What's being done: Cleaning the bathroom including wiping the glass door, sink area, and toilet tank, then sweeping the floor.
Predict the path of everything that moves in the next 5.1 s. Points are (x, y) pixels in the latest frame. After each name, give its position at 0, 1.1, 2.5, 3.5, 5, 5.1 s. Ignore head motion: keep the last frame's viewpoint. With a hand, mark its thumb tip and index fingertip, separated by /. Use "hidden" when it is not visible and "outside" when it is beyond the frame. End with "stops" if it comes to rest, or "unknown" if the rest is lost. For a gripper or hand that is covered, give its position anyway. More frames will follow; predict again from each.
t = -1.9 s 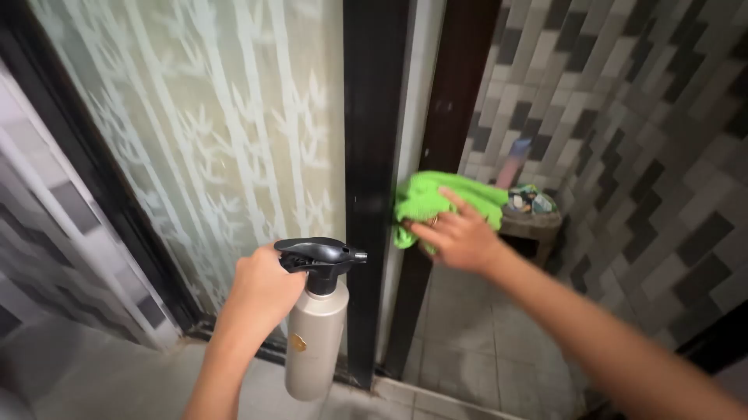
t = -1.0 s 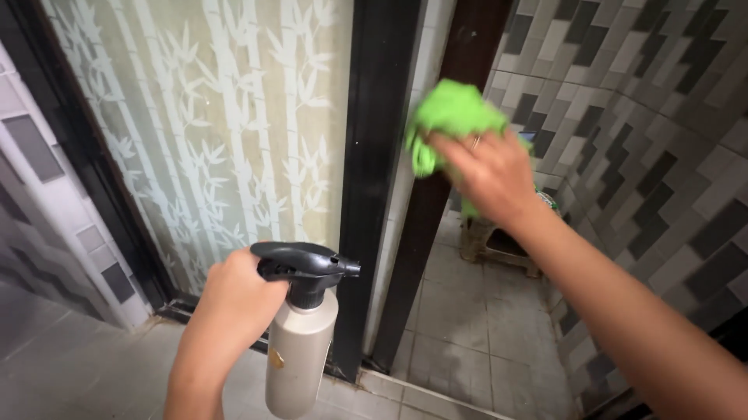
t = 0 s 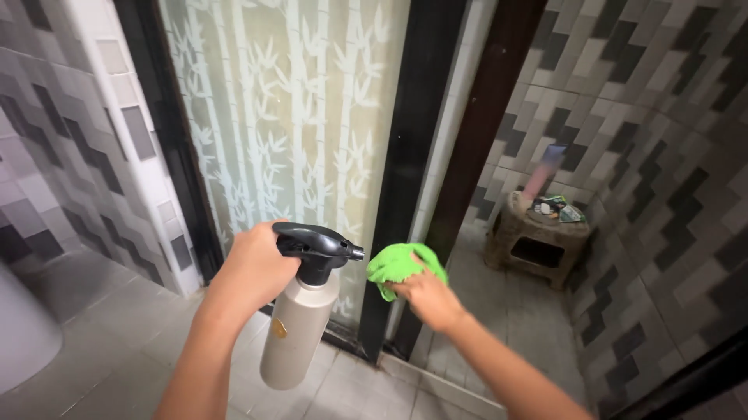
beige spray bottle with black trigger: (300, 309) (294, 324) (335, 334) (393, 337) (307, 335) (310, 337)
green cleaning cloth: (403, 266) (400, 325) (431, 293) (469, 264) (369, 239) (371, 238)
left hand: (291, 255)/(296, 245) (292, 284)/(293, 280) (333, 290)/(337, 272) (384, 287)/(383, 271) (306, 286)/(311, 266) (308, 288)/(312, 266)
right hand: (413, 295)/(385, 286) (408, 342)/(386, 335) (435, 317)/(415, 306) (474, 302)/(450, 279) (365, 229)/(365, 192) (365, 229)/(364, 191)

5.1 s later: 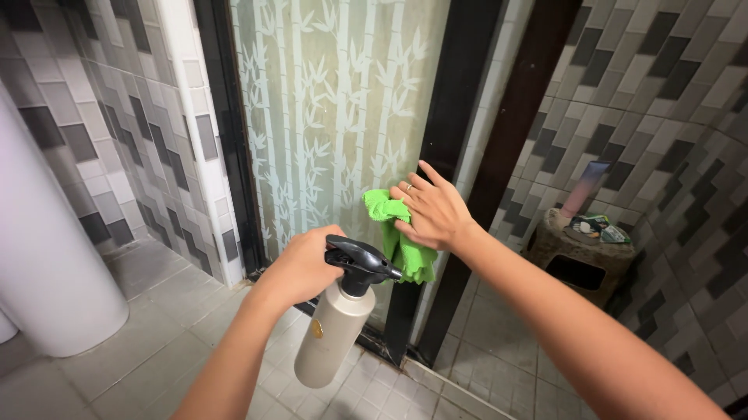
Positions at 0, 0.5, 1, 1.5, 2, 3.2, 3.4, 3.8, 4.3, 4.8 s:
beige spray bottle with black trigger: (339, 315) (335, 317) (381, 307) (420, 315) (434, 291) (388, 251) (405, 242) (410, 228) (400, 25) outside
green cleaning cloth: (400, 233) (439, 252) (457, 252) (564, 284) (623, 306) (612, 290) (580, 265) (569, 261) outside outside
sliding bamboo-pattern glass door with dark frame: (493, 152) (499, 155) (504, 141) (585, 177) (566, 183) (505, 151) outside stops
left hand: (339, 270)/(344, 251) (341, 269)/(347, 254) (370, 260)/(368, 245) (420, 262)/(424, 240) (430, 247)/(430, 222) (397, 210)/(404, 186) (405, 203)/(413, 178) (415, 185)/(426, 162) outside outside
right hand: (395, 224)/(395, 189) (458, 244)/(454, 211) (464, 236)/(467, 207) (574, 267)/(581, 238) (650, 280)/(656, 256) (630, 273)/(648, 245) (600, 251)/(629, 225) (586, 254)/(608, 217) outside outside

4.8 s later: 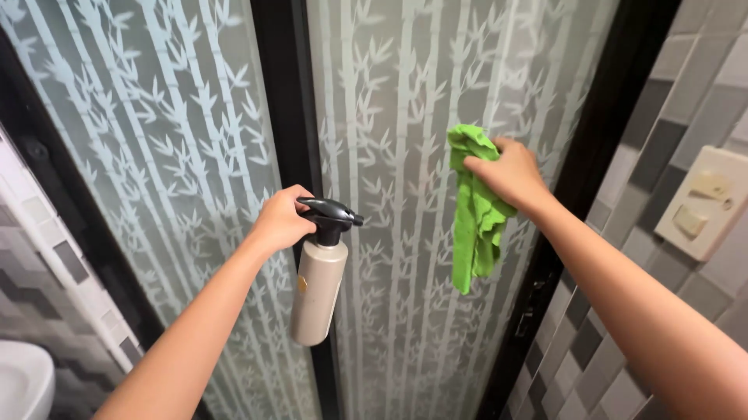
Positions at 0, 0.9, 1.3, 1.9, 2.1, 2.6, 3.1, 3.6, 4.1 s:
beige spray bottle with black trigger: (320, 272) (211, 297) (191, 296) (138, 285) (127, 286) (227, 293) (284, 299) (366, 314) (380, 340)
green cleaning cloth: (477, 210) (306, 99) (309, 187) (257, 230) (272, 234) (254, 240) (317, 249) (397, 271) (407, 302)
left hand: (310, 227)/(311, 205) (196, 255)/(184, 251) (177, 264)/(161, 259) (123, 252)/(120, 237) (120, 254)/(127, 233) (207, 265)/(221, 238) (281, 267)/(295, 247) (362, 290)/(372, 274) (375, 320)/(383, 303)
right hand: (470, 161)/(481, 156) (288, 139)/(284, 105) (296, 203)/(273, 173) (227, 229)/(229, 219) (253, 258)/(250, 244) (247, 230)/(257, 217) (325, 238)/(333, 239) (468, 285)/(469, 290) (505, 336)/(511, 336)

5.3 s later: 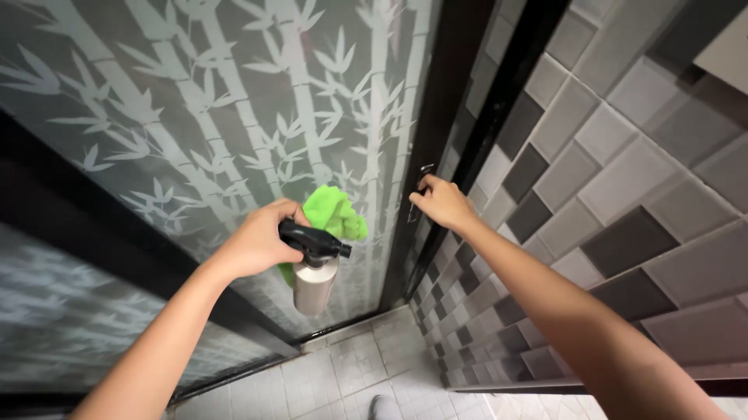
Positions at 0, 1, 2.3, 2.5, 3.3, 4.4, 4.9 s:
beige spray bottle with black trigger: (314, 270) (251, 293) (281, 263) (313, 265) (278, 285) outside outside
green cleaning cloth: (331, 216) (263, 223) (272, 186) (323, 183) (309, 211) outside outside
sliding bamboo-pattern glass door with dark frame: (269, 146) (227, 136) (144, 113) (144, 113) (144, 113) hidden hidden
left hand: (300, 257)/(300, 232) (225, 276)/(223, 244) (251, 234)/(244, 206) (289, 230)/(288, 201) (245, 261)/(237, 227) outside outside
right hand: (413, 197)/(423, 190) (303, 171)/(305, 162) (293, 188)/(278, 194) (328, 195)/(316, 196) (275, 181)/(274, 140) outside outside

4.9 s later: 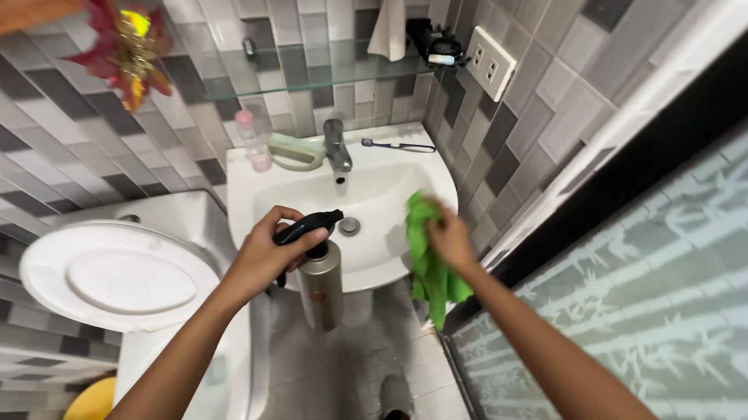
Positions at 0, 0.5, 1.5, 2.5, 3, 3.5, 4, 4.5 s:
beige spray bottle with black trigger: (319, 273) (379, 199) (364, 183) (386, 224) (425, 296) (407, 362) (415, 332) (422, 322)
green cleaning cloth: (432, 259) (443, 189) (482, 212) (466, 229) (483, 232) (487, 217) (474, 214) (471, 224)
left hand: (321, 232)/(304, 227) (375, 170)/(359, 169) (378, 161)/(365, 150) (407, 193)/(391, 195) (434, 261)/(423, 261) (413, 334)/(405, 331) (427, 331)/(414, 322) (431, 324)/(419, 313)
right hand: (430, 222)/(426, 201) (447, 195)/(428, 181) (481, 238)/(474, 219) (472, 235)/(468, 228) (495, 255)/(481, 236) (480, 241)/(479, 222) (463, 242)/(459, 219) (457, 241)/(452, 219)

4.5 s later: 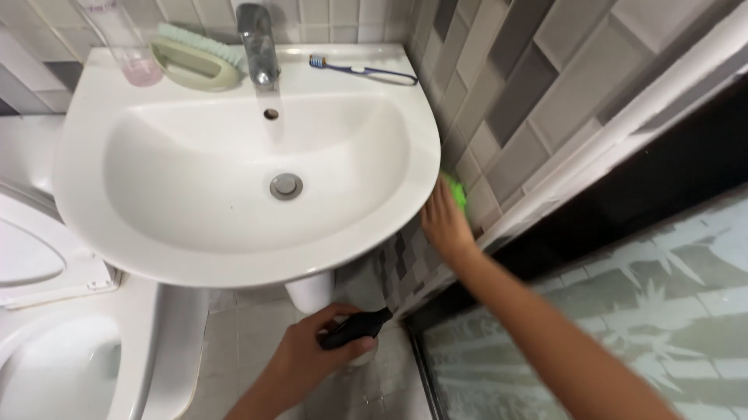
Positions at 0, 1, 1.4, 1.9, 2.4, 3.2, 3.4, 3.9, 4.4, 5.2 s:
beige spray bottle with black trigger: (356, 335) outside outside (82, 252) (73, 211) outside outside outside outside outside
green cleaning cloth: (455, 194) (385, 180) (345, 179) (329, 137) (266, 219) (188, 190) (252, 186) (116, 216) (180, 253) (290, 232)
left hand: (369, 341)/(358, 319) (185, 364)/(189, 298) outside/(46, 251) (55, 128)/(85, 195) (70, 97)/(79, 161) outside outside outside outside outside
right hand: (433, 216)/(428, 184) (412, 200)/(411, 138) (379, 182)/(353, 141) (346, 141)/(336, 102) (275, 215)/(256, 198) (215, 198)/(199, 193) (248, 189)/(256, 161) (133, 202)/(98, 159) (220, 245)/(135, 260) (298, 242)/(282, 244)

